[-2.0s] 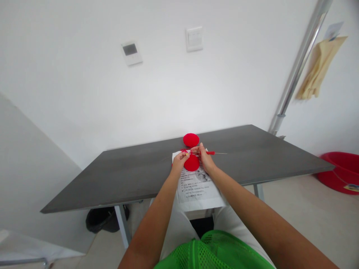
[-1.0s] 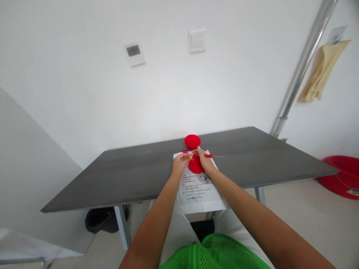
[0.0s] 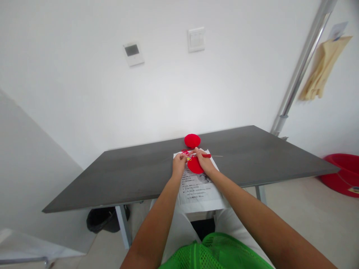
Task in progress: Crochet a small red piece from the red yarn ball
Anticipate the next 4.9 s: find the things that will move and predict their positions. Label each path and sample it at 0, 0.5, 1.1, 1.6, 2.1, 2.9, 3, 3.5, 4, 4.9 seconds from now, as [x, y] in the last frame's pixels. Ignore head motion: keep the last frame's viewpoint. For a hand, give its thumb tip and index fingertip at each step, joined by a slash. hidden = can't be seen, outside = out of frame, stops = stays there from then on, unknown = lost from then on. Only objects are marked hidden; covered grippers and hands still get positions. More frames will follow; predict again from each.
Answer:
red crocheted round piece: [195, 165] [197, 165] [193, 164] [193, 164] [192, 163] [191, 163] [190, 161] [188, 159] [191, 158] [190, 155]
left hand: [186, 157]/[186, 157] [183, 154]/[181, 155] [194, 156]/[190, 158] [194, 157]/[192, 157] [191, 155]/[188, 156] [189, 156]/[187, 156] [188, 155]/[186, 155] [185, 153]/[184, 153] [188, 153]/[188, 154] [186, 150]/[188, 158]
right hand: [196, 147]/[190, 155] [195, 147]/[190, 156] [197, 147]/[191, 154] [199, 146]/[195, 153] [204, 143]/[199, 154] [199, 148]/[199, 154] [199, 150]/[198, 153] [203, 153]/[197, 149] [195, 151]/[195, 158] [194, 150]/[195, 159]

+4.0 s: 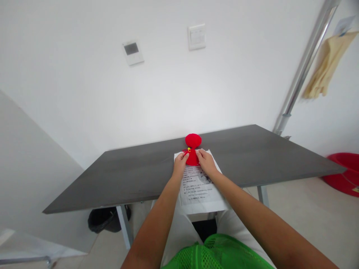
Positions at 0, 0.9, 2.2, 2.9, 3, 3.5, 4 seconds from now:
left hand: [189, 153]/[189, 154] [187, 150]/[189, 158] [187, 151]/[190, 155] [193, 155]/[191, 153] [191, 154]/[190, 153] [190, 154]/[188, 152] [183, 149]/[187, 153]

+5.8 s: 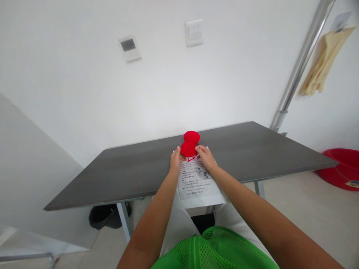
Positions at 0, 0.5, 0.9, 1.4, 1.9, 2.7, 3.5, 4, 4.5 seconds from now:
left hand: [180, 146]/[183, 151] [187, 149]/[186, 149] [189, 151]/[186, 148] [189, 152]/[187, 149] [188, 151]/[187, 149] [187, 148]/[188, 152] [188, 150]/[187, 149] stops

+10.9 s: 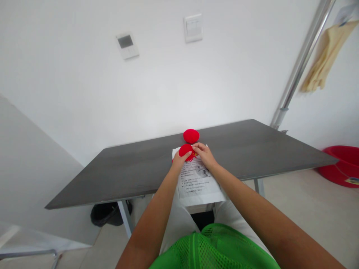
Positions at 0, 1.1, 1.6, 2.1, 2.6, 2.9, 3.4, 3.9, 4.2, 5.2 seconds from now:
left hand: [191, 152]/[188, 148] [193, 152]/[189, 149] [190, 150]/[189, 148] [185, 146]/[186, 148] [187, 147]/[187, 149] [190, 149]/[188, 150] [190, 149]/[188, 150] [186, 146]/[187, 149] [177, 143]/[187, 148] [190, 149]/[188, 149]

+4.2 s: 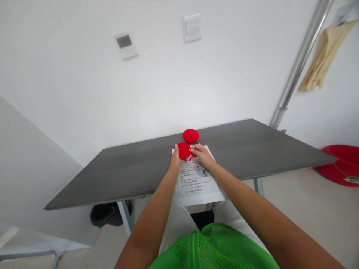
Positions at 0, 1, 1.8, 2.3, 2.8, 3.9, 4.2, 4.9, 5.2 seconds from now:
left hand: [176, 143]/[186, 148] [189, 149]/[187, 149] stops

